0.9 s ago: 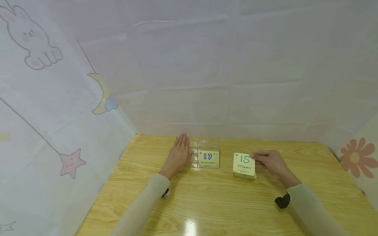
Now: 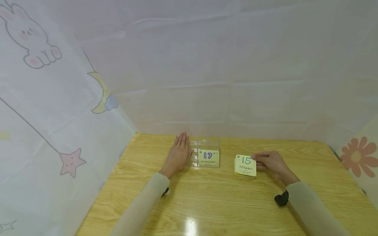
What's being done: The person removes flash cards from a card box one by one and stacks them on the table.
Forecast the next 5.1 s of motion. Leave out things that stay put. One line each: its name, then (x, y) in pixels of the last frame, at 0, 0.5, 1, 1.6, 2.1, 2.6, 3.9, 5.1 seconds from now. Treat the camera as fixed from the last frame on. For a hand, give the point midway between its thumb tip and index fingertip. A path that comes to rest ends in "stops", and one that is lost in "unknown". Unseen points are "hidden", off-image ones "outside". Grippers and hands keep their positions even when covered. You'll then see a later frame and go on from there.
right hand: (257, 157) (257, 158) (256, 159) (255, 159) (255, 160) (254, 161) (245, 150) (224, 150)

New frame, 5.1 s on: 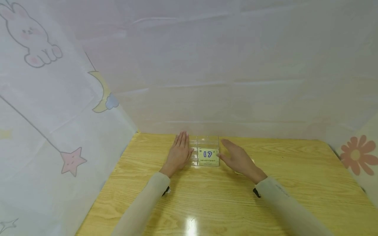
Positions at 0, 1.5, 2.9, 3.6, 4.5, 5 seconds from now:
right hand: (224, 148) (212, 157) (212, 160) (216, 157) (217, 155) (217, 154)

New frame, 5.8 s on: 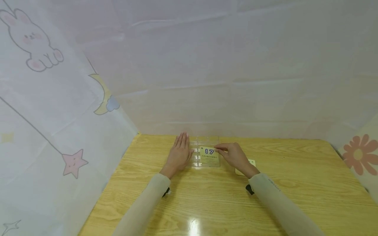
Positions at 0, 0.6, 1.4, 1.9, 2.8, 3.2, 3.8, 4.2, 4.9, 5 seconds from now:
yellow flash card with blue 17 (seventeen): (210, 155) (212, 151) (218, 153) (229, 156) (239, 162) (243, 163) (244, 165) stops
right hand: (219, 150) (222, 146) (231, 146) (243, 149) (254, 155) (256, 155) (257, 157) stops

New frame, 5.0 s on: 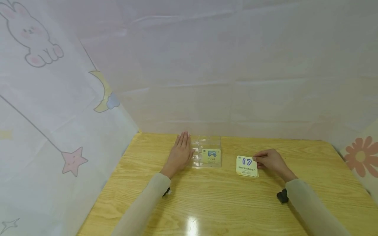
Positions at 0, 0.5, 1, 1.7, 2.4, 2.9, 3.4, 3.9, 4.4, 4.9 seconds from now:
right hand: (259, 159) (258, 160) (259, 160) (259, 155) (255, 151) (252, 148) (246, 145) (235, 149) (229, 151) (225, 152)

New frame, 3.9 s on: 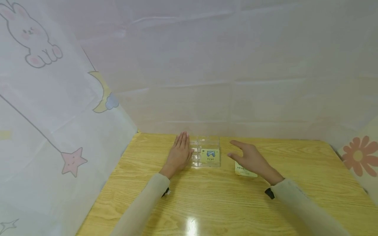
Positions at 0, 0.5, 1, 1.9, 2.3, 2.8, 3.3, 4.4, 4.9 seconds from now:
right hand: (233, 149) (228, 151) (223, 152) (217, 155) (216, 156) unknown

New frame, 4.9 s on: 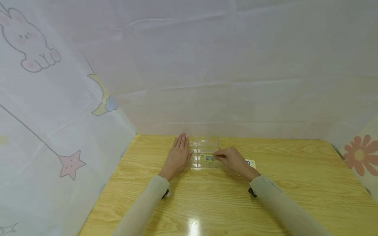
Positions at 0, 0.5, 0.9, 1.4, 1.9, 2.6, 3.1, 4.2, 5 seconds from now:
yellow flash card with blue picture (first): (209, 160) (209, 158) (209, 155) (217, 155) (222, 154) (237, 159) (243, 162) (246, 165) (246, 166)
right hand: (217, 159) (217, 153) (219, 150) (225, 146) (233, 144) (248, 148) (254, 150) (255, 155) (255, 158)

